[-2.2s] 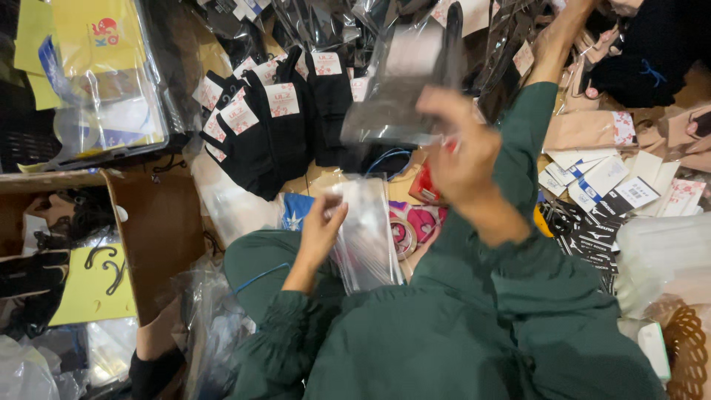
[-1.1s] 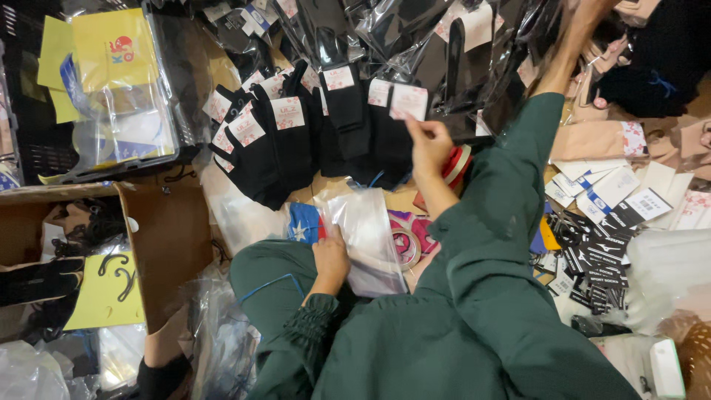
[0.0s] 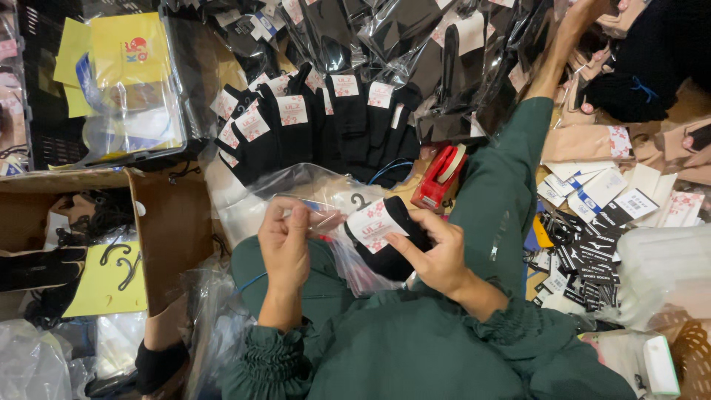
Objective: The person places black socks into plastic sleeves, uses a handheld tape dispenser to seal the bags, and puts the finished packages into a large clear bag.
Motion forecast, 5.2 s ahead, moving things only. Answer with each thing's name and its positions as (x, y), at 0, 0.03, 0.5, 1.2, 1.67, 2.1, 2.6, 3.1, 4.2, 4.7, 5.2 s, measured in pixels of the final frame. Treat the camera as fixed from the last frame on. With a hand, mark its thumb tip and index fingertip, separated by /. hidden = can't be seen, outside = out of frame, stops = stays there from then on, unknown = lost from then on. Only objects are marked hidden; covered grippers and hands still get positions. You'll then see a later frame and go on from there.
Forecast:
black socks with floral label: (388, 237) (384, 238) (368, 245) (385, 257) (334, 220) (355, 214) (367, 232) (368, 267) (350, 262) (369, 263) (464, 36)
clear plastic sleeve: (311, 200) (302, 200) (319, 179) (373, 266) (352, 250) (358, 234) (365, 241) (368, 267) (348, 260) (369, 263) (464, 36)
left hand: (300, 205)/(300, 210) (305, 206)/(301, 204) (360, 211)/(330, 172) (352, 264)/(356, 208) (368, 246)/(361, 216) (363, 227)/(355, 197) (342, 208)/(349, 204) (362, 229)/(364, 214) (304, 221)/(315, 218) (352, 234)/(363, 228) (351, 224)/(346, 218)
right hand: (386, 233)/(396, 222) (384, 234)/(393, 222) (371, 235)/(379, 214) (394, 234)/(375, 230) (382, 257)/(383, 254) (379, 218)/(376, 223) (371, 285)/(362, 287) (379, 223)/(379, 211) (428, 208)/(423, 209) (368, 222)/(375, 184) (458, 96)/(467, 67)

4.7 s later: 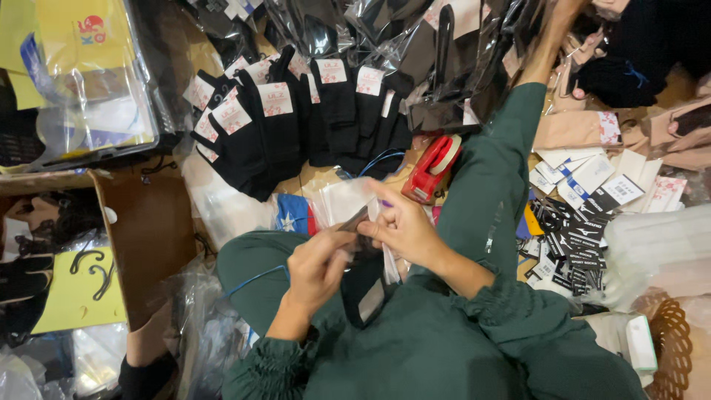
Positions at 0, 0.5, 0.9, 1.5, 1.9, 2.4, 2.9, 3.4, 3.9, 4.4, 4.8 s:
black socks with floral label: (363, 272) (455, 22) hidden hidden hidden hidden hidden hidden hidden hidden hidden
clear plastic sleeve: (363, 272) (455, 22) hidden hidden hidden hidden hidden hidden hidden hidden hidden
black socks with floral label: hidden hidden (398, 97) (398, 97) (402, 116) (448, 175) (422, 289) (425, 290) (405, 293) (361, 258) (396, 287)
clear plastic sleeve: hidden (353, 230) (353, 230) (355, 234) (358, 228) (311, 193) (354, 216) (332, 229) (337, 186) (369, 278) (385, 276)
left hand: (344, 243)/(355, 237) (340, 223)/(334, 217) (351, 225)/(337, 216) (334, 242)/(318, 208) (339, 222)/(335, 226) (307, 206)/(307, 208) (344, 256)/(347, 254) (344, 253)/(342, 240) (388, 294)/(377, 262) (380, 297)/(366, 254) (411, 304)/(387, 255)
right hand: (359, 227)/(366, 185) (449, 87)/(459, 56) (429, 45)/(434, 2) unknown

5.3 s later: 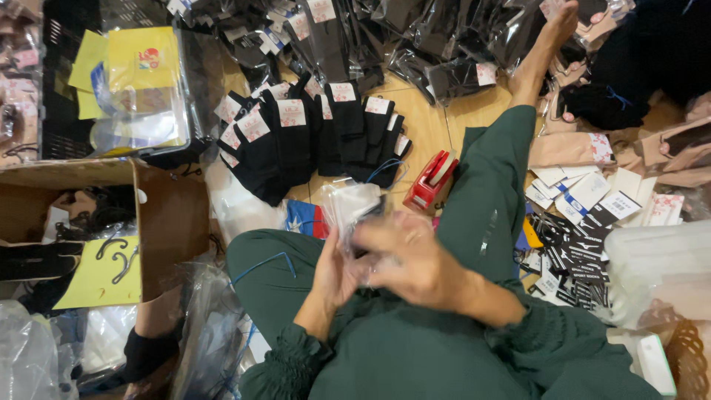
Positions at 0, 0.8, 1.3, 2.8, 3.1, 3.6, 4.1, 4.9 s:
black socks with floral label: (367, 228) (377, 273) (352, 263) (371, 248) (368, 188) (400, 108) (427, 39) (427, 39)
clear plastic sleeve: (361, 231) (378, 272) (350, 262) (372, 246) (368, 189) (399, 110) (427, 39) (427, 39)
black socks with floral label: hidden hidden hidden hidden hidden (369, 136) (369, 135) (427, 182)
left hand: (337, 231)/(360, 239) (344, 228)/(360, 219) (311, 228)/(320, 225) (352, 231)/(361, 228) (350, 214)/(338, 188) (353, 234)/(329, 210) (345, 229)/(329, 214) (327, 204)/(334, 203)
right hand: (370, 279)/(373, 273) (383, 217)/(381, 213) (409, 196)/(442, 183) (385, 220)/(389, 191) (381, 186)/(385, 169) (361, 117)/(363, 109) (377, 120)/(391, 123) (431, 178)/(432, 168)

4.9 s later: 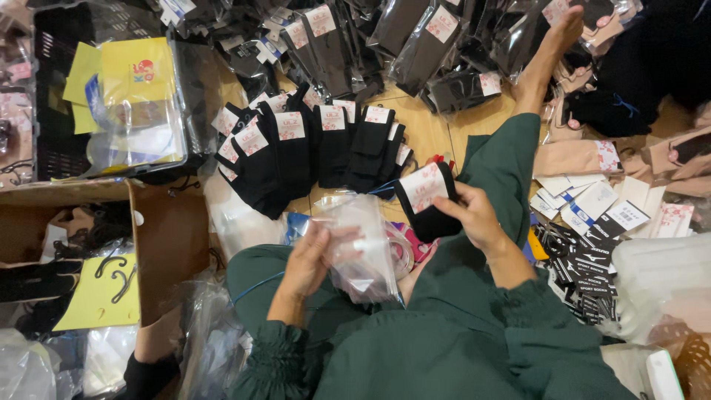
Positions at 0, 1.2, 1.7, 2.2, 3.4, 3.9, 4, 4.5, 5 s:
black socks with floral label: (429, 202) (395, 272) (379, 283) (396, 300) (373, 231) (368, 250) (360, 270) (382, 296) (378, 274)
clear plastic sleeve: (353, 244) (328, 246) (335, 210) (362, 271) (375, 260) (357, 255) (360, 281) (382, 295) (379, 274)
left hand: (326, 228)/(333, 224) (323, 235)/(331, 236) (379, 259)/(367, 214) (372, 292)/(383, 258) (359, 268)/(381, 266) (328, 238)/(365, 237) (331, 232)/(343, 220) (363, 294)/(387, 249) (348, 220)/(364, 220)
right hand: (433, 198)/(433, 187) (396, 268)/(400, 249) (378, 263)/(380, 246) (384, 256)/(383, 253) (388, 234)/(389, 238) (371, 299)/(372, 299) (370, 348)/(372, 348) (376, 264)/(381, 241) (379, 218)/(379, 206)

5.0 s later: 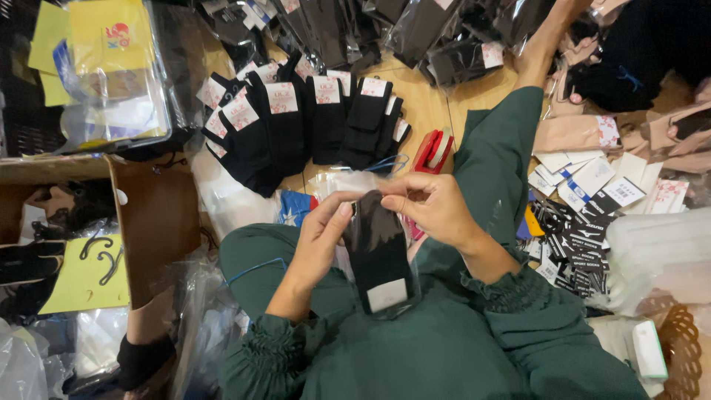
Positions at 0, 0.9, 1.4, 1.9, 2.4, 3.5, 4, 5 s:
black socks with floral label: (380, 256) (343, 232) (368, 242) (341, 254) (362, 263) (449, 14) stops
clear plastic sleeve: (380, 256) (343, 232) (368, 242) (343, 256) (362, 263) (449, 14) stops
black socks with floral label: (367, 112) (367, 112) (367, 112) (367, 112) (367, 112) (367, 112) (394, 117) (416, 204)
left hand: (350, 201)/(366, 200) (292, 208)/(302, 206) (344, 232)/(359, 229) (320, 206)/(325, 199) (365, 252)/(360, 230) (363, 237)/(333, 208) (329, 226)/(319, 211) (328, 216)/(324, 221)
right hand: (382, 198)/(381, 185) (426, 192)/(420, 192) (375, 211)/(382, 169) (379, 289)/(364, 289) (377, 246)/(377, 233) (384, 106)/(387, 97) (405, 112)/(411, 119) (415, 193)/(412, 187)

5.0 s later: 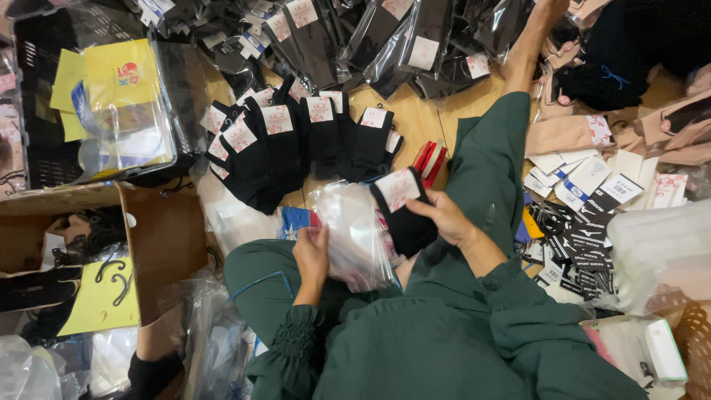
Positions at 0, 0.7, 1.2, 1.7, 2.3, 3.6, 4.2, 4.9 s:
black socks with floral label: (404, 211) (378, 248) (375, 270) (377, 250) (333, 247) (356, 284) (352, 280) (351, 273)
clear plastic sleeve: (351, 233) (323, 221) (340, 191) (368, 272) (351, 271) (361, 280) (352, 276) (350, 270)
left hand: (324, 229)/(321, 234) (317, 224)/(315, 220) (377, 262)/(372, 236) (350, 272)/(358, 232) (331, 245)/(318, 208) (359, 256)/(357, 245) (310, 237)/(320, 235) (310, 241)/(321, 240)
right hand: (403, 200)/(401, 195) (377, 247)/(387, 239) (374, 249)/(375, 218) (413, 242)/(392, 235) (367, 265)/(375, 264) (363, 250)/(368, 200) (408, 195)/(411, 187) (397, 208)/(396, 212)

